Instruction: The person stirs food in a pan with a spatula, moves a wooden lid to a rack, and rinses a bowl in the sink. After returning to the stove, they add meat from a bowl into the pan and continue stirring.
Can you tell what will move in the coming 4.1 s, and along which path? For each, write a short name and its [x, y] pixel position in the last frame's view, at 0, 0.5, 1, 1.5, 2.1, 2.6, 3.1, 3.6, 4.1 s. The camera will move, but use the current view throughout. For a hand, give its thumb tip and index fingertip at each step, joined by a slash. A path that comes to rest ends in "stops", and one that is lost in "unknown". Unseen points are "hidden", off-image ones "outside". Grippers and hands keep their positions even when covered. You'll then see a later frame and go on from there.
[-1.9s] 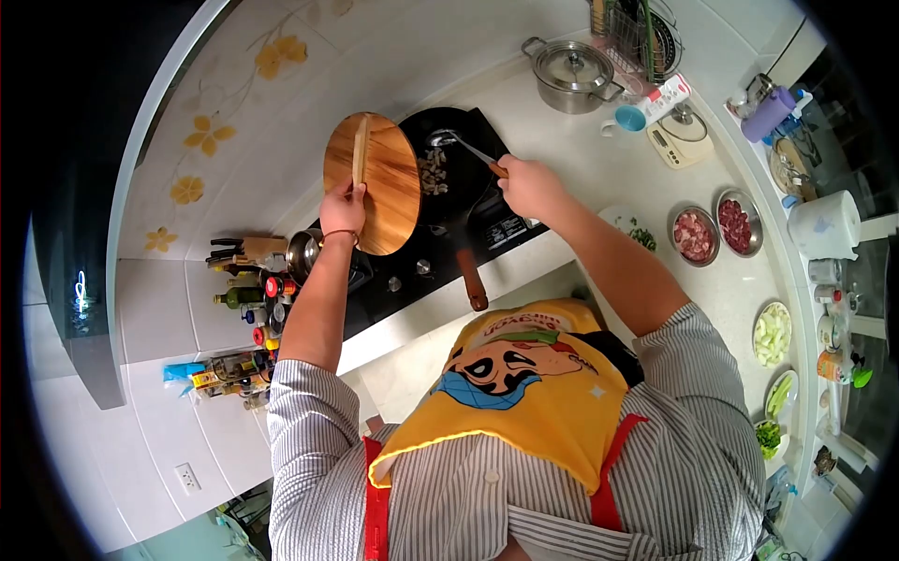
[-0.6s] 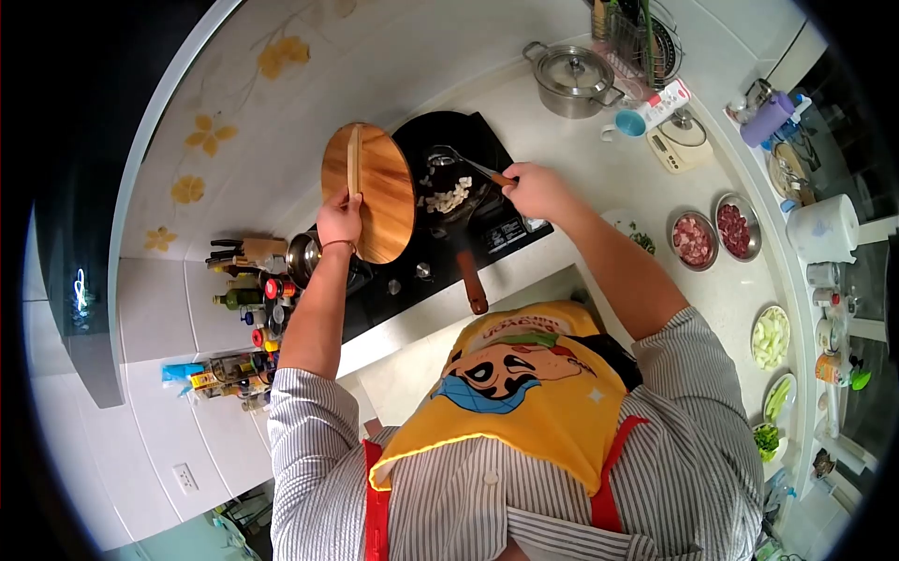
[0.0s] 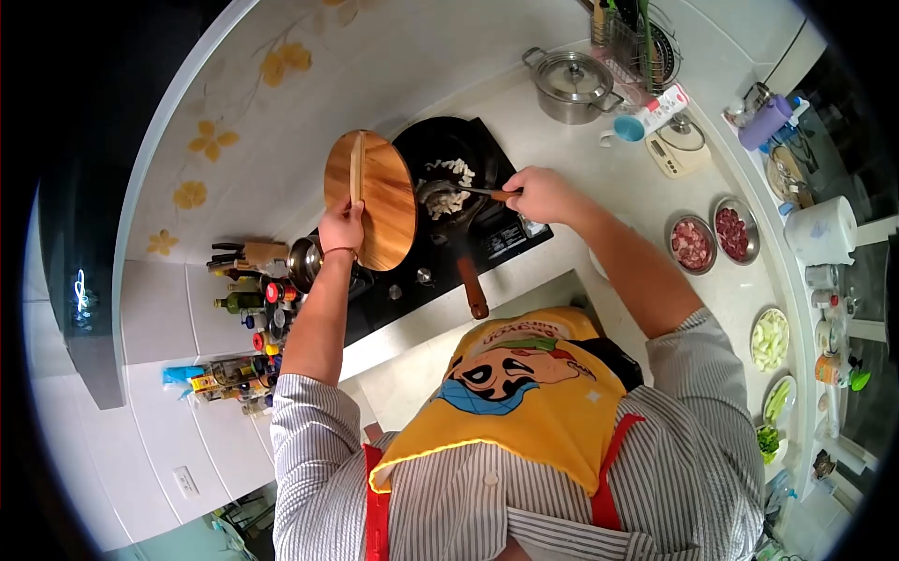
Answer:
round wooden lid: [371, 199] [370, 199] [371, 199] [373, 198] [361, 204] [334, 271] [314, 319] [328, 313] [425, 308]
metal ladle with wooden handle: [468, 189] [463, 169] [468, 195] [473, 158] [481, 199] [474, 170] [441, 215] [474, 226] [551, 201]
left hand: [359, 204]/[353, 196] [360, 200]/[355, 192] [360, 203]/[355, 196] [360, 202]/[356, 194] [350, 210]/[346, 201] [320, 278]/[325, 265] [293, 316]/[305, 291] [306, 304]/[323, 278] [392, 300]/[413, 268]
right hand: [511, 201]/[508, 190] [505, 196]/[502, 187] [512, 206]/[508, 198] [515, 188]/[509, 178] [532, 218]/[519, 210] [519, 199]/[520, 183] [503, 237]/[492, 218] [518, 295]/[524, 280] [610, 285]/[600, 263]

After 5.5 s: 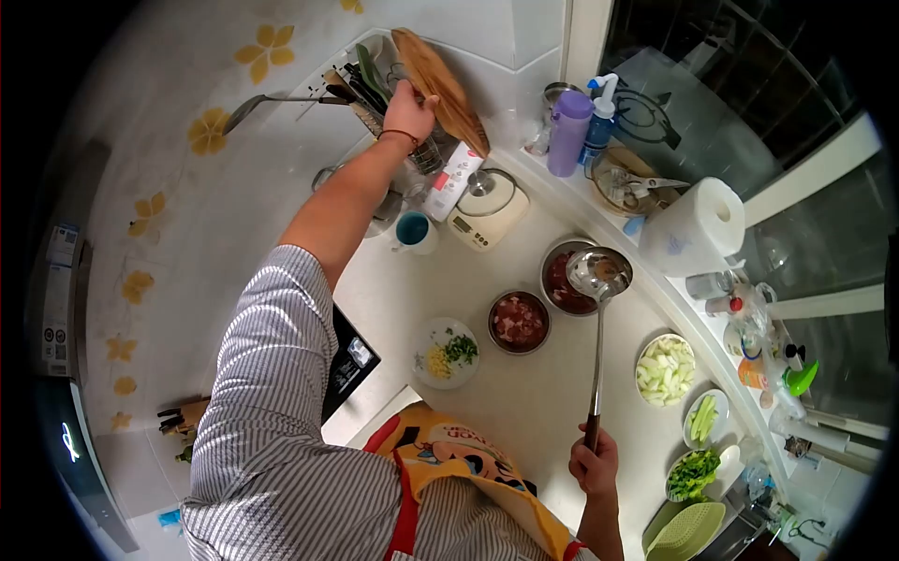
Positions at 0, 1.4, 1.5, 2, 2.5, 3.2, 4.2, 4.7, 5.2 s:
round wooden lid: [441, 93] [422, 105] stops
metal ladle with wooden handle: [598, 351] [521, 335] [505, 324] [578, 382] [522, 381] [259, 408] [247, 376] [245, 384] [457, 356]
small steel bowl: [518, 321] [518, 321] [518, 321] [518, 321] [467, 348] [233, 398] [222, 356] [212, 359] [440, 357]
left hand: [438, 97]/[418, 91] [423, 464]/[423, 459] [439, 450]/[440, 443] [500, 354]/[507, 363] [447, 364]/[451, 375] [230, 415]/[235, 424] [218, 368]/[219, 370] [208, 377]/[210, 379] [420, 376]/[424, 385]
right hand: [576, 449]/[578, 429] [535, 421]/[530, 404] [526, 419]/[521, 403] [567, 470]/[563, 450] [556, 456]/[544, 441] [301, 442]/[297, 421] [290, 390]/[271, 377] [289, 400]/[271, 384] [492, 455]/[497, 414]

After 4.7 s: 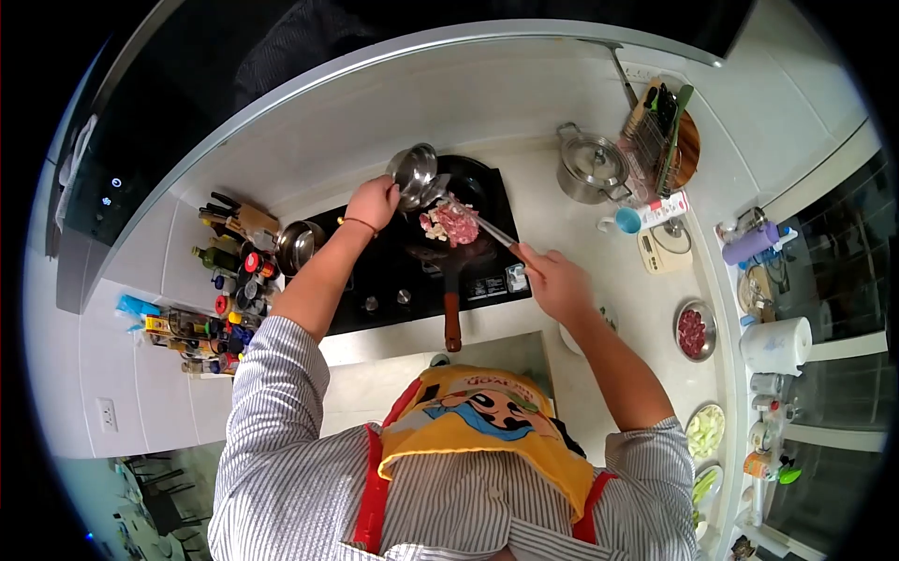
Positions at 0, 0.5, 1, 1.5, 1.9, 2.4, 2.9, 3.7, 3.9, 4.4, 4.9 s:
metal ladle with wooden handle: [483, 223] [691, 322] [706, 398] [610, 317] [477, 261] hidden hidden [706, 527] [697, 523] [628, 507] [485, 293]
small steel bowl: [413, 175] [631, 321] [645, 324] [645, 324] [645, 324] [645, 324] [652, 336] outside outside hidden hidden
left hand: [397, 186]/[390, 190] [614, 326]/[611, 335] [626, 350]/[622, 358] [417, 350]/[411, 350] [405, 299]/[398, 293] [442, 339]/[447, 338] [475, 424]/[473, 426] [666, 545]/[661, 544] [653, 545]/[649, 545] [611, 539]/[611, 535] [440, 356]/[432, 343]
right hand: [531, 271]/[526, 244] [675, 402]/[682, 376] [681, 460]/[690, 438] [624, 401]/[625, 376] [524, 307]/[528, 286] [430, 375]/[437, 359] [649, 350]/[643, 352] outside outside outside [540, 360]/[542, 333]

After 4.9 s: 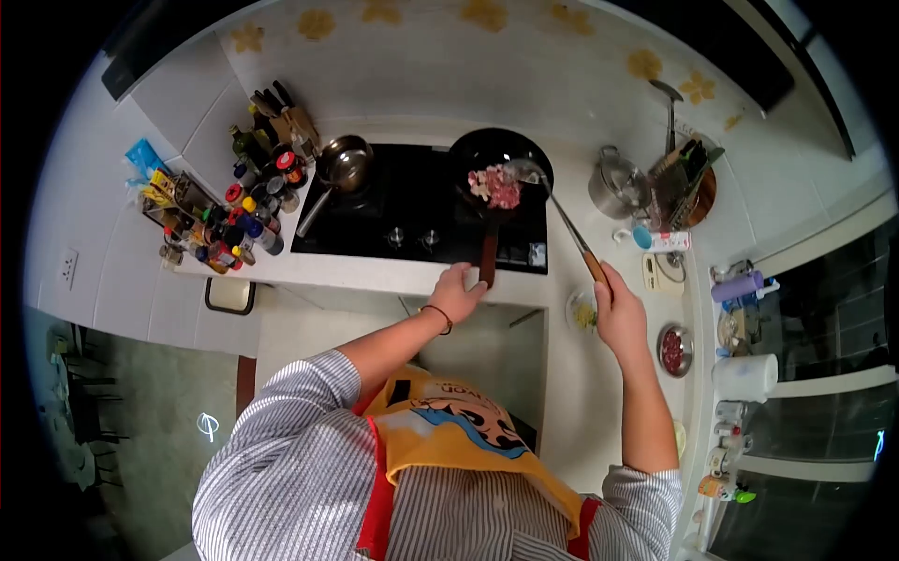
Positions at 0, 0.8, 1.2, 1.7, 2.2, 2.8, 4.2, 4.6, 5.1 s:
metal ladle with wooden handle: [565, 219] [533, 170] [531, 166] [507, 169] [520, 165] [541, 178] [518, 176] [536, 168] [529, 176]
left hand: [479, 283]/[473, 271] [496, 251]/[498, 269] [488, 253]/[485, 273] stops
right hand: [596, 286]/[600, 266] [569, 198]/[563, 184] [569, 195]/[566, 183] [550, 198]/[544, 183] [551, 192]/[548, 180] [578, 207]/[575, 194] [560, 197]/[555, 188] [564, 193]/[560, 182] [570, 197]/[562, 186]

